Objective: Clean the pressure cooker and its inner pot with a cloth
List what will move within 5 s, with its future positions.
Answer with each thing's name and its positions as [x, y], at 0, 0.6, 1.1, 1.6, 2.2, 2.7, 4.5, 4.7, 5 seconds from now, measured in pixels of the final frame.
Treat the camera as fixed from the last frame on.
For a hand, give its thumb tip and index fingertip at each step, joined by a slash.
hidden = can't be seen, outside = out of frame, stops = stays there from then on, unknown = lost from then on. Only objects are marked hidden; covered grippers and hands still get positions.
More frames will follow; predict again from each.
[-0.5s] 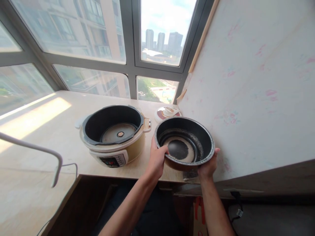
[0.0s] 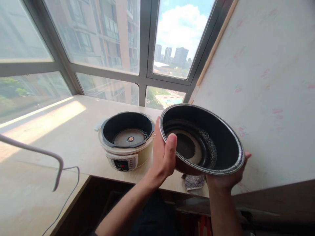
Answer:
black-lined inner pot: [199, 140] [131, 115] [127, 119] [131, 126] [132, 131] [131, 132] stops
left hand: [172, 134]/[165, 115] [98, 108]/[100, 96] [97, 115]/[100, 104] [107, 123]/[106, 115] [109, 132]/[102, 125] [109, 132]/[101, 122] [101, 125]/[107, 120] stops
right hand: [246, 151]/[225, 134] [162, 100]/[151, 96] [150, 108]/[144, 105] [148, 120]/[147, 123] [149, 131]/[148, 127] [148, 131]/[153, 120] [154, 126]/[152, 121] [157, 125]/[154, 122] [163, 124]/[156, 122]

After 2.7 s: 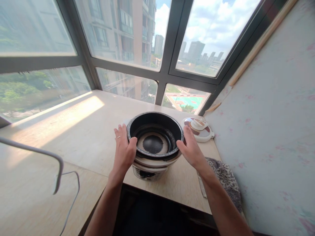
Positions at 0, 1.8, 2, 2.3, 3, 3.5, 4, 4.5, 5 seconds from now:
cream and gold pressure cooker body: [153, 167] [152, 154] [152, 154] [152, 152] [152, 152] [150, 155] stops
left hand: [135, 136]/[125, 123] [127, 127]/[130, 121] [126, 126]/[129, 121] [127, 126]/[131, 121] [126, 127]/[130, 122] [125, 117]/[128, 115] [128, 120]/[128, 119] [128, 119]/[129, 123] unknown
right hand: [177, 139]/[181, 125] [184, 133]/[181, 127] [189, 133]/[182, 127] [196, 132]/[185, 127] [198, 133]/[189, 133] [203, 125]/[203, 127] [194, 123]/[197, 119] [192, 119]/[197, 120] [192, 122]/[195, 122]

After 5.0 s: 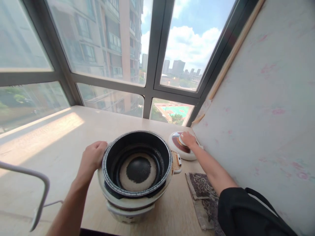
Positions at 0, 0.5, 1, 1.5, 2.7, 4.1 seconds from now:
white and maroon cooker lid: [184, 145] [190, 129] [155, 160] [131, 166] [135, 165] [135, 166]
right hand: [181, 135]/[184, 134] [189, 114]/[192, 115] [150, 121]/[156, 119] [129, 137]/[139, 129] [128, 138]/[137, 132] [126, 146]/[133, 138]

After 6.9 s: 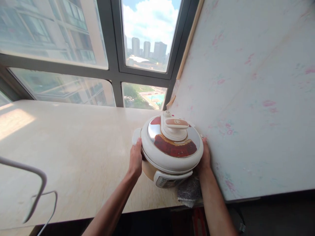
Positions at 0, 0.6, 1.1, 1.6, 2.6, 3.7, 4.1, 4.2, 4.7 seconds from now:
left hand: [140, 138]/[148, 138] [141, 139]/[147, 136] [136, 145]/[144, 138] [108, 166]/[113, 164] [111, 169]/[115, 166] stops
right hand: [204, 137]/[191, 134] [207, 142]/[192, 138] [193, 182]/[197, 182] [119, 169]/[122, 170] [121, 174]/[119, 175] stops

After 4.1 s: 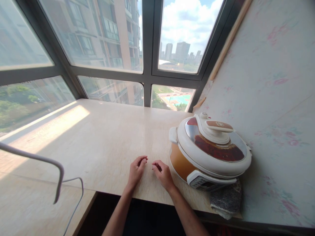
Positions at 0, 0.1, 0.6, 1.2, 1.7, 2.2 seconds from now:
left hand: [145, 159]/[147, 158] [145, 159]/[147, 158] [145, 159]/[147, 158] [145, 159]/[147, 157] [149, 158]/[149, 157] [177, 142]/[178, 136]
right hand: [153, 166]/[151, 166] [154, 166]/[151, 166] [154, 166]/[152, 166] [155, 175]/[153, 174] [252, 188]/[249, 183] [251, 150]/[229, 141]

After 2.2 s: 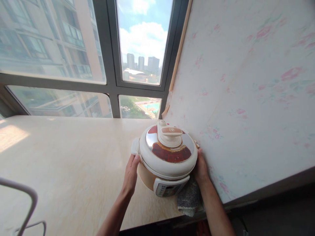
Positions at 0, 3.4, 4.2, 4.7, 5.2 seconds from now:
cream and gold pressure cooker body: [165, 176] outside stops
white and maroon cooker lid: [168, 146] outside stops
left hand: [139, 154]/[142, 147] outside [136, 182]/[140, 180] [135, 185]/[139, 184] [136, 185]/[139, 184]
right hand: [199, 148]/[186, 143] [4, 174]/[20, 167] [149, 181]/[149, 179] stops

